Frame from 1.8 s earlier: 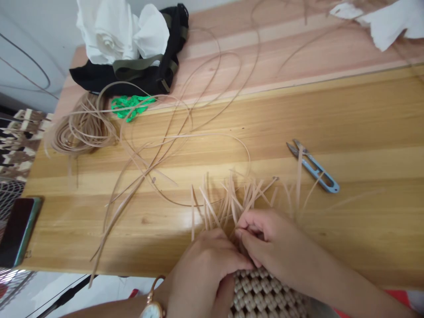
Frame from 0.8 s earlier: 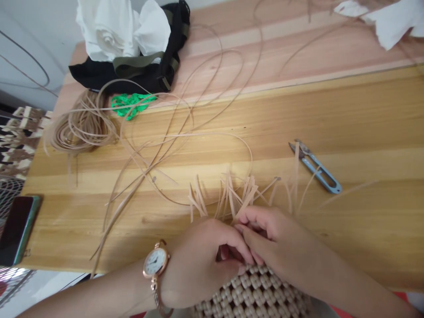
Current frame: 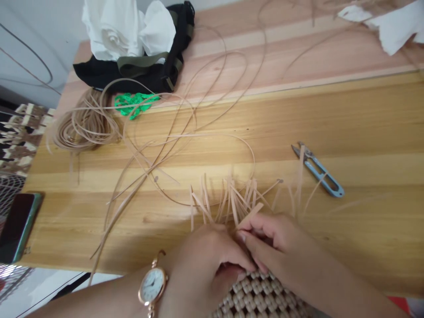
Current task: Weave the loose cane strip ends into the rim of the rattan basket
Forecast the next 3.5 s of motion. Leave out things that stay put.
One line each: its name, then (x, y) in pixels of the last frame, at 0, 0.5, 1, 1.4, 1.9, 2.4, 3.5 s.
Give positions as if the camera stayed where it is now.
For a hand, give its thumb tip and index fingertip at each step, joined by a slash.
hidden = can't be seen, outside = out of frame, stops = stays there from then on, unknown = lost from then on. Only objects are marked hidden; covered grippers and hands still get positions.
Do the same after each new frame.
woven rattan basket: (257, 294) (246, 277) (246, 251) (238, 237) (233, 239) (226, 251) (225, 241)
left hand: (244, 267)/(267, 285) (204, 307)/(200, 242) (211, 280)/(197, 223) (209, 268)/(192, 213) (209, 254)/(192, 204) (209, 257)/(196, 211) (209, 249)/(194, 199)

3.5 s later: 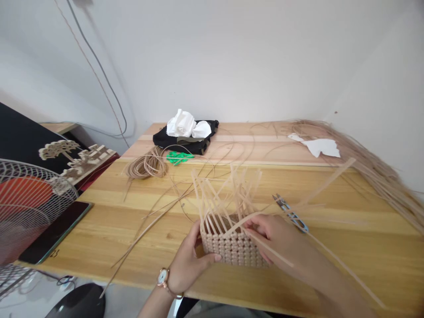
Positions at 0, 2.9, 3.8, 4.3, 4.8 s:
woven rattan basket: (233, 242) (244, 235) (247, 235) stops
left hand: (220, 254)/(212, 217) (240, 240)/(240, 223) (238, 230)/(242, 217) (238, 229)/(240, 218) (241, 234)/(241, 224)
right hand: (243, 226)/(243, 240) (248, 218)/(250, 233) (244, 210)/(245, 219) (246, 217)/(248, 223) (253, 225)/(250, 229)

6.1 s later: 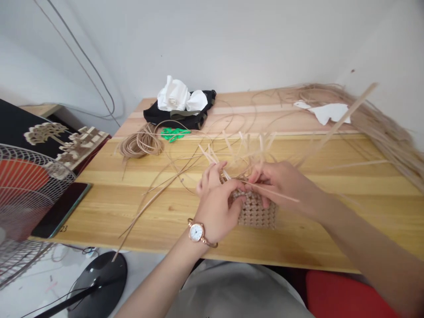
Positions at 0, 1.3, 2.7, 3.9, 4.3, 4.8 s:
woven rattan basket: (250, 207) (257, 215) (256, 222) (258, 223) (255, 216) (258, 216)
left hand: (239, 198)/(246, 191) (248, 203)/(247, 201) (251, 208)/(249, 205) (250, 211)/(250, 208) (252, 197)/(253, 198) (252, 197)/(253, 202)
right hand: (248, 186)/(253, 191) (251, 190)/(257, 195) (264, 199)/(259, 205) (265, 200)/(258, 209) (263, 191)/(252, 194) (271, 187)/(264, 186)

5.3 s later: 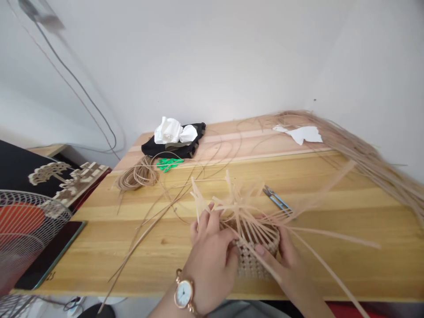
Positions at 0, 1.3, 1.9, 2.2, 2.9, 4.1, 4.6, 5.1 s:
woven rattan basket: (249, 251) (251, 252) (250, 254) (247, 251) (235, 233) (236, 231) (236, 227) (236, 227)
left hand: (231, 247)/(243, 250) (233, 237)/(242, 240) (231, 240)/(238, 246) (219, 234)/(235, 228) (223, 245)/(213, 212) (207, 220)/(211, 211) (204, 215)/(213, 209) (205, 215)/(214, 209)
right hand: (256, 240)/(262, 218) (258, 242)/(263, 221) (257, 242)/(264, 220) (257, 237)/(261, 218) (265, 212)/(257, 207) (263, 213)/(257, 211) (261, 207)/(253, 207) (261, 207)/(254, 207)

